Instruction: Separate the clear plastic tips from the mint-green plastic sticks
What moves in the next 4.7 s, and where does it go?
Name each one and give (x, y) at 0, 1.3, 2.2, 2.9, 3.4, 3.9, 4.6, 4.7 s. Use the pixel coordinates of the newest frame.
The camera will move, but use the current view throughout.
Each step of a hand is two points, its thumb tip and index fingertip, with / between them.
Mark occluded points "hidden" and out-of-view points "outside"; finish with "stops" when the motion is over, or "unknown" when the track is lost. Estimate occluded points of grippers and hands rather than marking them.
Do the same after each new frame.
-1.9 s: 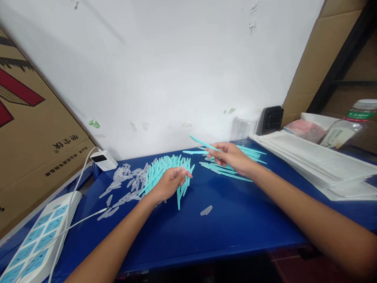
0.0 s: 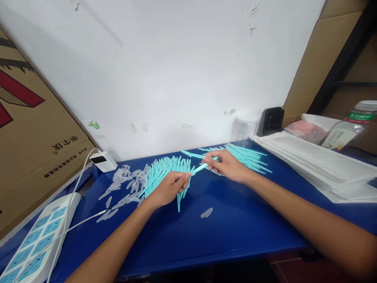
mint-green plastic stick: (199, 156) (219, 144) (202, 158) (202, 166) (196, 176) (201, 167) hidden hidden
clear plastic tip: (207, 213) hidden (173, 162) (179, 166) (184, 170) (186, 168) hidden hidden
left hand: (192, 174)/(184, 189) (218, 216)/(208, 206) (178, 159)/(176, 166) (180, 160)/(177, 169) (183, 163)/(180, 171) (183, 163)/(186, 168) (182, 165)/(183, 160) (181, 164)/(182, 159)
right hand: (205, 158)/(204, 166) (222, 145)/(223, 147) (208, 159)/(208, 166) (205, 166)/(206, 173) (196, 179)/(200, 187) (205, 168)/(216, 175) (195, 185)/(183, 178) (192, 189)/(183, 183)

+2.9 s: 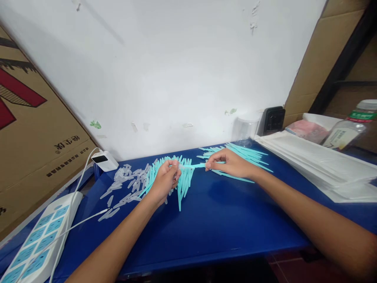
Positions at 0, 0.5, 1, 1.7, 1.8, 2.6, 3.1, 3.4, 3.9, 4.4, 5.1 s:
mint-green plastic stick: (203, 165) (196, 175) (202, 167) hidden hidden hidden hidden hidden hidden hidden hidden
mint-green plastic stick: hidden hidden hidden hidden hidden (197, 182) (200, 183) (202, 178) (201, 164) (197, 162) (196, 160)
mint-green plastic stick: hidden hidden hidden hidden hidden hidden hidden hidden hidden (210, 157) (215, 151)
left hand: (181, 160)/(177, 168) (184, 162)/(180, 171) (184, 163)/(187, 167) (183, 165)/(184, 160) (182, 163)/(183, 159) (178, 158)/(176, 165) (179, 159)/(178, 166) (179, 159)/(178, 164) stops
right hand: (206, 165)/(206, 172) (196, 178)/(201, 186) (206, 167)/(217, 174) (195, 185)/(184, 178) (193, 188)/(184, 182) (193, 185)/(193, 186) (199, 184)/(204, 181) (204, 183)/(207, 182) (204, 168)/(207, 170) (205, 162)/(208, 171) (208, 154)/(212, 164)

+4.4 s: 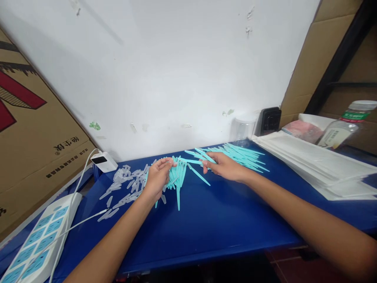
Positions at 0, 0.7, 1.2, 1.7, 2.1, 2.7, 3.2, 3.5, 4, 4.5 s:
mint-green plastic stick: (200, 156) (204, 151) (204, 151) (198, 155) (199, 155) (222, 144) (205, 154) (200, 159) (201, 161) (203, 161)
mint-green plastic stick: (208, 157) (212, 151) (213, 150) (210, 156) (208, 156) (225, 145) (212, 154) (208, 159) stops
clear plastic tip: hidden (175, 162) (176, 163) (180, 165) (182, 166) hidden hidden hidden hidden hidden
left hand: (175, 159)/(174, 161) (175, 159)/(176, 162) (176, 160)/(177, 161) (179, 162)/(180, 164) (181, 163)/(182, 167) (173, 157)/(176, 164) (170, 156)/(173, 163) (169, 155)/(172, 162) (169, 155)/(172, 161) (183, 175)/(176, 182)
right hand: (202, 162)/(206, 171) (206, 154)/(210, 164) (206, 154)/(210, 164) (201, 160)/(205, 169) (202, 159)/(206, 169) (223, 146)/(223, 146) (207, 155)/(210, 161) (203, 162)/(205, 170) (203, 163)/(207, 170) (204, 163)/(209, 169)

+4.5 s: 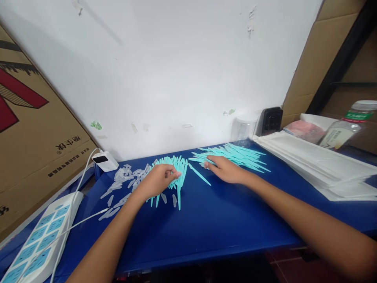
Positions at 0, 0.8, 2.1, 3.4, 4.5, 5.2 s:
mint-green plastic stick: (203, 160) (200, 165) (196, 172) hidden hidden hidden
mint-green plastic stick: (209, 161) (208, 161) (205, 165) (203, 175) (211, 166) (213, 150)
mint-green plastic stick: (200, 175) (200, 175) (200, 175) (200, 175) hidden (198, 159)
clear plastic tip: (174, 200) hidden (184, 175) hidden hidden hidden
clear plastic tip: hidden hidden hidden hidden (174, 202) (176, 171)
left hand: (184, 175)/(176, 181) (180, 183)/(174, 184) (188, 174)/(187, 180) (160, 150)/(164, 163) (177, 208)/(177, 200) (180, 172)/(176, 177)
right hand: (205, 163)/(210, 169) (202, 163)/(202, 172) (200, 172)/(201, 176) (202, 180)/(207, 181) (213, 171)/(216, 171) (207, 156)/(208, 159)

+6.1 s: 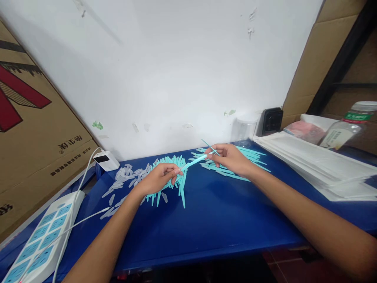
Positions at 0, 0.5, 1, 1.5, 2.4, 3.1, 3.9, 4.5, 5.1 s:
mint-green plastic stick: (213, 149) (210, 156) (222, 143) (225, 144) (201, 165) (200, 165) (198, 167) (203, 160) hidden
clear plastic tip: (164, 197) (164, 197) (165, 198) (171, 185) (181, 164) (184, 166) (185, 168) hidden hidden
left hand: (182, 170)/(176, 183) (185, 170)/(186, 180) (170, 197)/(167, 192) (179, 192)/(172, 193) (183, 163)/(182, 166) (184, 164)/(184, 166) (186, 168)/(187, 168) (184, 164)/(186, 168) (176, 161)/(174, 170)
right hand: (207, 156)/(206, 155) (203, 164)/(200, 163) (217, 149)/(216, 149) (221, 148)/(223, 151) (203, 166)/(200, 166) (201, 166)/(202, 169) (201, 168)/(200, 170) (204, 160)/(204, 164) (212, 153)/(211, 156)

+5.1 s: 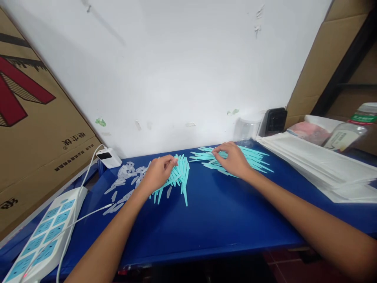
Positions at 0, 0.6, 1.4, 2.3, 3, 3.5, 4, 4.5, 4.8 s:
mint-green plastic stick: (185, 192) (185, 192) (185, 192) (185, 192) (185, 192) (185, 192) (185, 192) (183, 191) (195, 188)
clear plastic tip: (169, 192) (169, 192) (169, 192) hidden (185, 168) (188, 172) hidden hidden hidden
left hand: (179, 159)/(176, 168) (176, 186)/(167, 185) (179, 184)/(167, 186) (182, 172)/(178, 175) (185, 169)/(185, 169) (191, 170)/(189, 169) (186, 174)/(174, 182) (191, 185)/(181, 190) (200, 185)/(191, 192)
right hand: (215, 152)/(214, 155) (202, 178)/(200, 182) (198, 170)/(202, 177) (206, 160)/(202, 159) (204, 165)/(198, 164) (204, 169)/(198, 168) (226, 148)/(223, 148) (214, 158)/(212, 163) (206, 168)/(212, 175)

